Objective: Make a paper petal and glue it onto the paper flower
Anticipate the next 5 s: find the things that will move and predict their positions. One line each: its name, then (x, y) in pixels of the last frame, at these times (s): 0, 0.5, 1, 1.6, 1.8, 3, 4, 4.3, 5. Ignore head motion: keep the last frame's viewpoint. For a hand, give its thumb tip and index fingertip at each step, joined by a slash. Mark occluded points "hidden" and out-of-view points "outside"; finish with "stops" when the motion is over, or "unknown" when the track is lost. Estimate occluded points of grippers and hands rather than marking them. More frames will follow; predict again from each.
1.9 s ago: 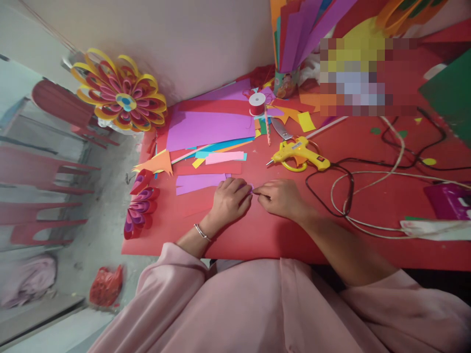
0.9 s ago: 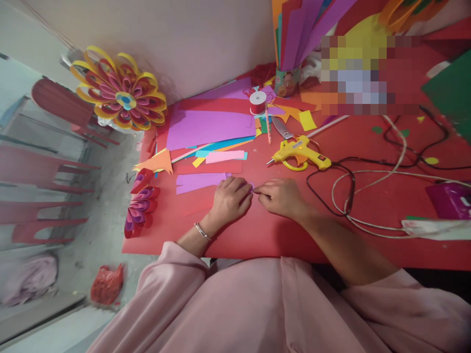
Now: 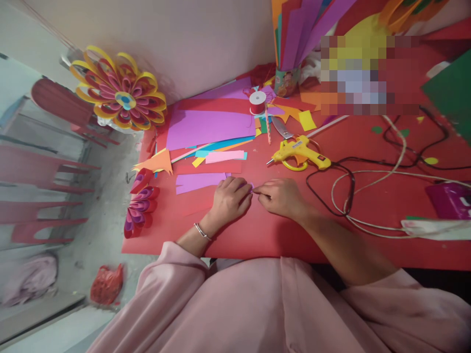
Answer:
purple paper loop: (252, 189) (252, 189) (252, 189) (252, 189) (252, 190) (245, 189) (233, 192) (243, 194) (243, 194)
red paper strip: (197, 201) (197, 201) (197, 201) (197, 201) (197, 201) (197, 201) (197, 201) (197, 201) (181, 211)
left hand: (250, 193)/(252, 188) (250, 193)/(252, 188) (250, 194)/(251, 188) (251, 193)/(252, 187) (250, 193)/(252, 188) (246, 194)/(244, 180) (192, 200)/(199, 195) (171, 204)/(179, 200) (174, 210)/(176, 209)
right hand: (261, 192)/(254, 194) (261, 192)/(253, 194) (261, 192)/(253, 194) (261, 192)/(253, 194) (261, 193)/(253, 194) (263, 185)/(253, 184) (227, 203)/(218, 182) (210, 213)/(208, 210) (190, 215)/(193, 209)

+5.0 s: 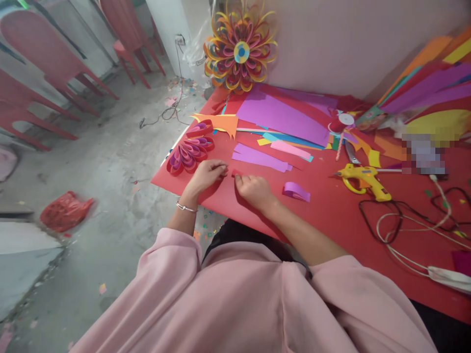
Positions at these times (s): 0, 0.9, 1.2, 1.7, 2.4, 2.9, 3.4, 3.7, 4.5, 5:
purple paper loop: (297, 191) (297, 191) (300, 189) (310, 195) (310, 194) (311, 195) (315, 193) stops
red paper strip: (231, 174) (269, 180) (273, 181) (301, 188) (312, 192) stops
yellow hot glue gun: (364, 179) (364, 179) (364, 179) (364, 179) (364, 179) (364, 179) (357, 176) (354, 179) (340, 182) (342, 178)
left hand: (229, 168)/(228, 169) (251, 168)/(247, 152) (256, 162)/(253, 145) (321, 197)/(322, 193) (315, 196)/(311, 196) (312, 196)/(310, 198) (314, 193)/(313, 195) (311, 194)/(314, 194) stops
right hand: (242, 181)/(238, 178) (301, 199)/(322, 170) (304, 195)/(309, 177) (297, 196)/(308, 173) (306, 196)/(312, 177) (343, 187)/(341, 178) (347, 179)/(363, 180) (348, 186)/(362, 176) (344, 188)/(346, 180) (349, 186)/(350, 175)

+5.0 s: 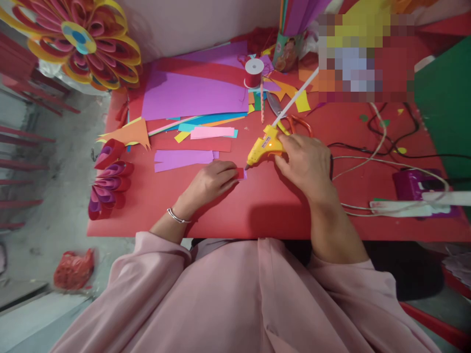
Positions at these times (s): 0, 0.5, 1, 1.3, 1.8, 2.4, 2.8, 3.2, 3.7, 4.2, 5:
yellow hot glue gun: (267, 145) (281, 133) (293, 132) stops
right hand: (275, 152)/(275, 137) (280, 144)/(289, 133) (248, 180)/(242, 152) (245, 180)/(241, 151) (245, 179)/(241, 154) (253, 175)/(244, 176) (252, 176)/(243, 174) (252, 177)/(242, 173) (253, 178)/(242, 173) (259, 172)/(247, 171) (260, 172)/(248, 171)

